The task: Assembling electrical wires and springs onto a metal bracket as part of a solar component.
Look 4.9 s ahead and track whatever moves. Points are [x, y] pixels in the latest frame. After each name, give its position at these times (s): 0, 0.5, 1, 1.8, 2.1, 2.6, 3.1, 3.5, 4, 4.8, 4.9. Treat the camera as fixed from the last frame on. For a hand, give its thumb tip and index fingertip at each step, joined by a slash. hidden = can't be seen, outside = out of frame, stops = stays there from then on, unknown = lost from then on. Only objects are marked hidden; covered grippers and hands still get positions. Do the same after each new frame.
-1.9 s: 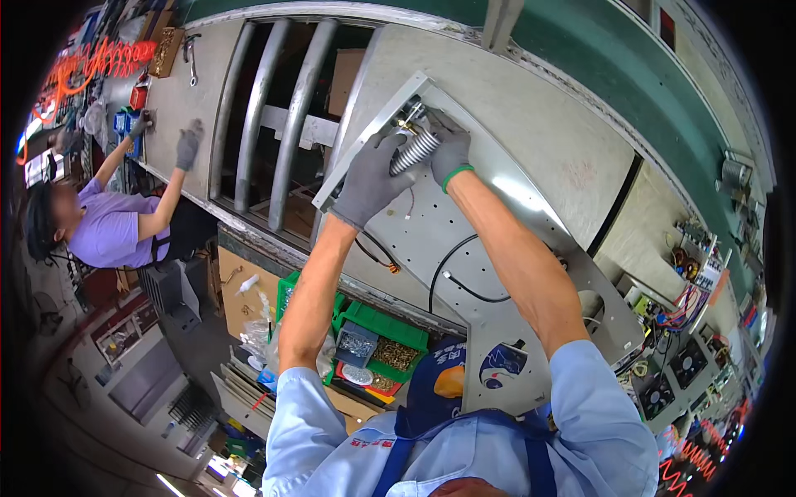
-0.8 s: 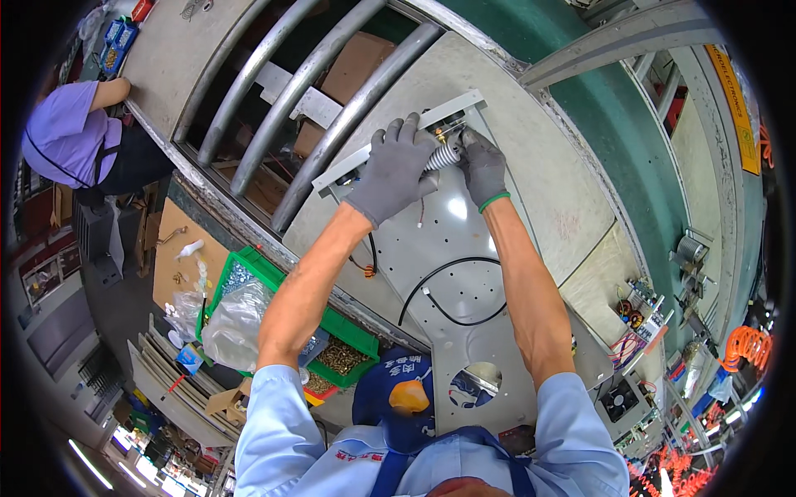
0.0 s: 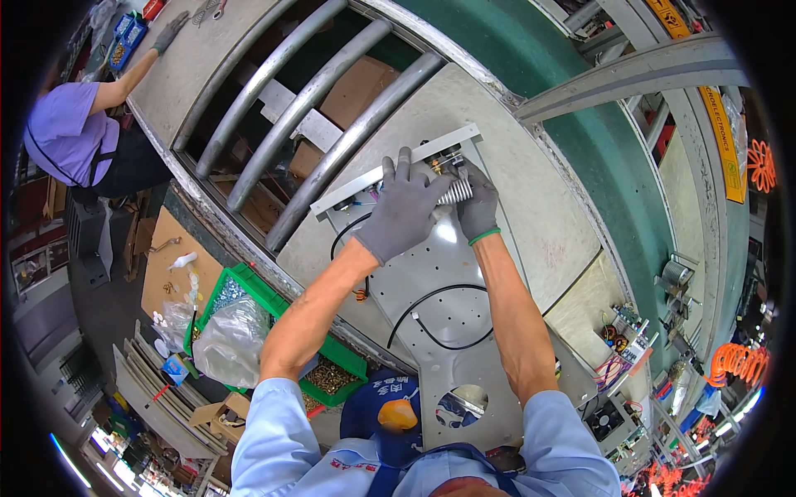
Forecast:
silver coiled spring tube: [454, 191] [442, 189] [441, 190] [438, 192] [438, 191] [436, 191] [419, 184] [417, 184] [425, 187] stops
small silver threaded fitting: [460, 169] [453, 170] [454, 170] [453, 170] [450, 168] [448, 169] [441, 160] stops
left hand: [437, 207]/[441, 177] [420, 203]/[438, 176] [422, 205]/[437, 177] [423, 206]/[437, 180] [423, 206]/[438, 178] [425, 208]/[433, 178] [415, 201]/[422, 172] [412, 202]/[420, 173] [419, 204]/[430, 177] stops
right hand: [464, 173]/[459, 158] [454, 171]/[453, 160] [454, 171]/[455, 158] [453, 174]/[454, 157] [454, 169]/[452, 160] stops

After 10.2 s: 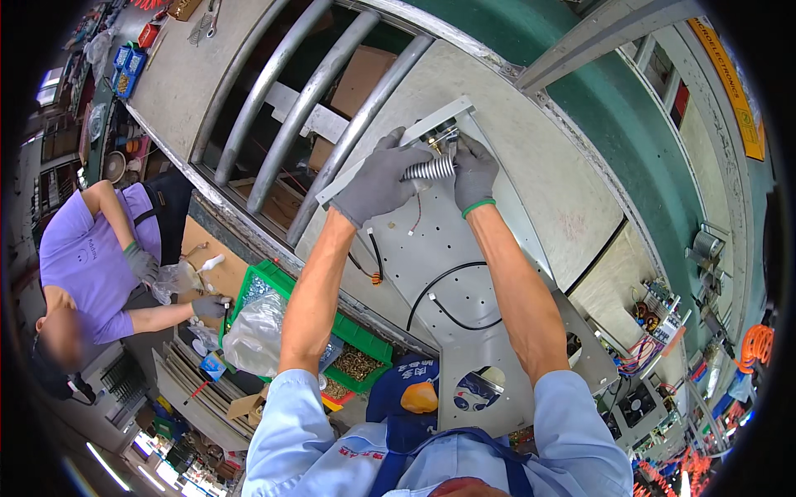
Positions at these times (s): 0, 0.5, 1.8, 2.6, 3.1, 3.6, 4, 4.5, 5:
silver coiled spring tube: [429, 169] [428, 169] [424, 169] [425, 167] [437, 179] [420, 207] stops
small silver threaded fitting: [451, 142] [450, 144] [448, 141] [449, 141] [497, 125] [569, 328] [542, 382] [526, 390] [533, 407]
left hand: [422, 188]/[431, 158] [420, 187]/[431, 157] [421, 187]/[430, 156] [424, 181]/[428, 154] [431, 190]/[428, 167] [526, 352]/[541, 306] [520, 397]/[536, 373] [504, 404]/[526, 379] [508, 418]/[532, 390]
right hand: [458, 140]/[457, 131] [458, 139]/[455, 132] [458, 132]/[445, 137] [459, 142]/[455, 137] [504, 148]/[500, 122] [575, 351]/[565, 316] [542, 399]/[540, 371] [526, 414]/[533, 382] [528, 429]/[538, 399]

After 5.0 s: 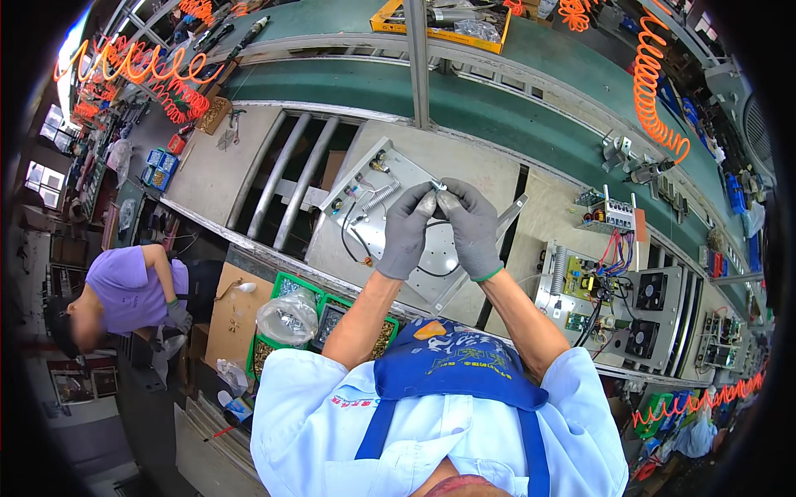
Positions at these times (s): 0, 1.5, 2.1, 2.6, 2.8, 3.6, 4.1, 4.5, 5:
small silver threaded fitting: [438, 185] [433, 194] [440, 198] [440, 199] [443, 200] [444, 205] [463, 214] [522, 235] [596, 289]
left hand: [429, 198]/[437, 186] [436, 198]/[422, 210] [444, 204]/[425, 213] [446, 209]/[427, 217] [447, 210]/[429, 218] [448, 210]/[431, 219] [438, 219]/[447, 224] [453, 259]/[450, 250] [459, 240]/[459, 230]
right hand: [444, 196]/[440, 184] [444, 195]/[428, 199] [447, 197]/[434, 202] [447, 201]/[435, 208] [448, 202]/[434, 207] [450, 205]/[438, 208] [471, 214]/[464, 226] [526, 235]/[514, 244] [582, 305]/[570, 304]

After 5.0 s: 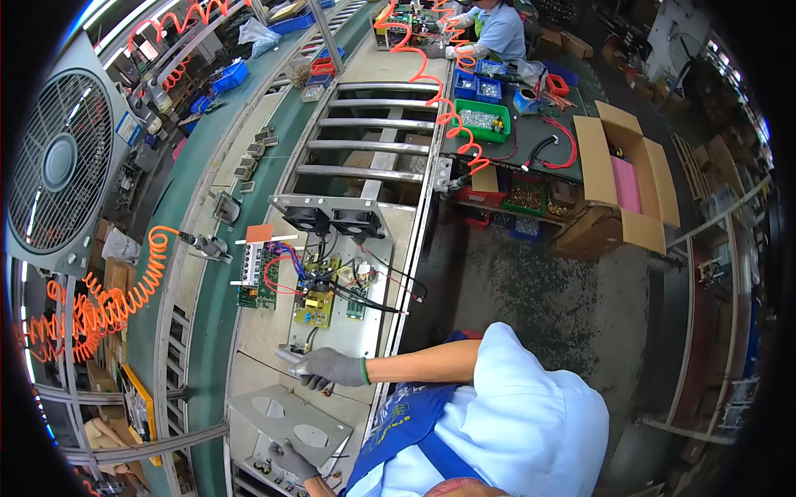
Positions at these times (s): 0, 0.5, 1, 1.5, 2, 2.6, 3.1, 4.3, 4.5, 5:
small silver threaded fitting: [282, 352] [328, 364] [369, 373] hidden hidden hidden hidden hidden hidden hidden
left hand: [284, 442]/[279, 439] [281, 430]/[266, 430] [373, 383]/[369, 377] [399, 413]/[403, 410] [447, 424]/[452, 425] [428, 413]/[431, 417] [414, 342]/[413, 341] [463, 218]/[463, 221] [458, 220]/[457, 223] [466, 252]/[463, 257]
right hand: [296, 367]/[300, 376] [373, 328]/[370, 327] [373, 369]/[376, 376] [400, 409]/[391, 405] [420, 405]/[413, 399] [424, 379]/[426, 371] [469, 296]/[467, 292] [531, 203]/[531, 206] [556, 174]/[559, 176] [563, 148]/[565, 148]

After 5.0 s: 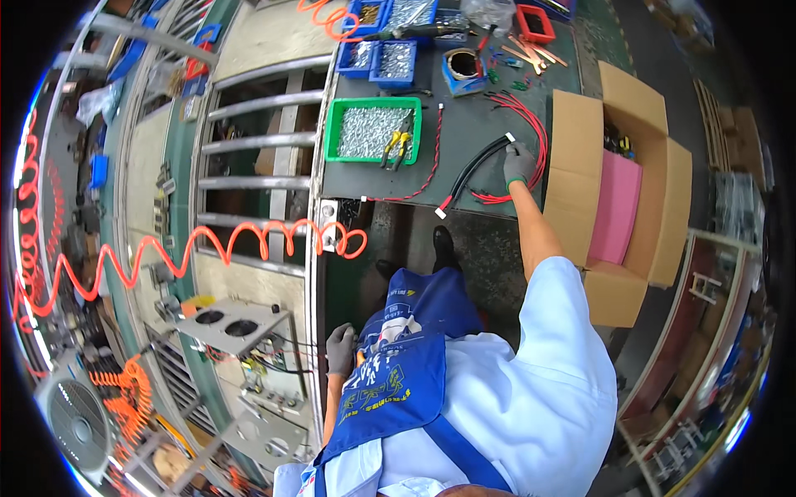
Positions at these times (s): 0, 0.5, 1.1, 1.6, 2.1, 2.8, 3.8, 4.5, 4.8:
small silver threaded fitting: hidden hidden [273, 419] [239, 417] [225, 447] [263, 424] [276, 430] stops
left hand: [349, 330]/[351, 325] [355, 339]/[352, 332] [320, 431]/[319, 431] [303, 453]/[302, 453] [298, 450]/[296, 449] [280, 437]/[279, 438] [278, 445]/[274, 444] stops
right hand: [507, 145]/[511, 141] [354, 293]/[351, 288] [269, 419]/[274, 418] [239, 418]/[237, 416] [226, 448]/[226, 445] [262, 425]/[263, 423] [274, 429]/[275, 428] stops

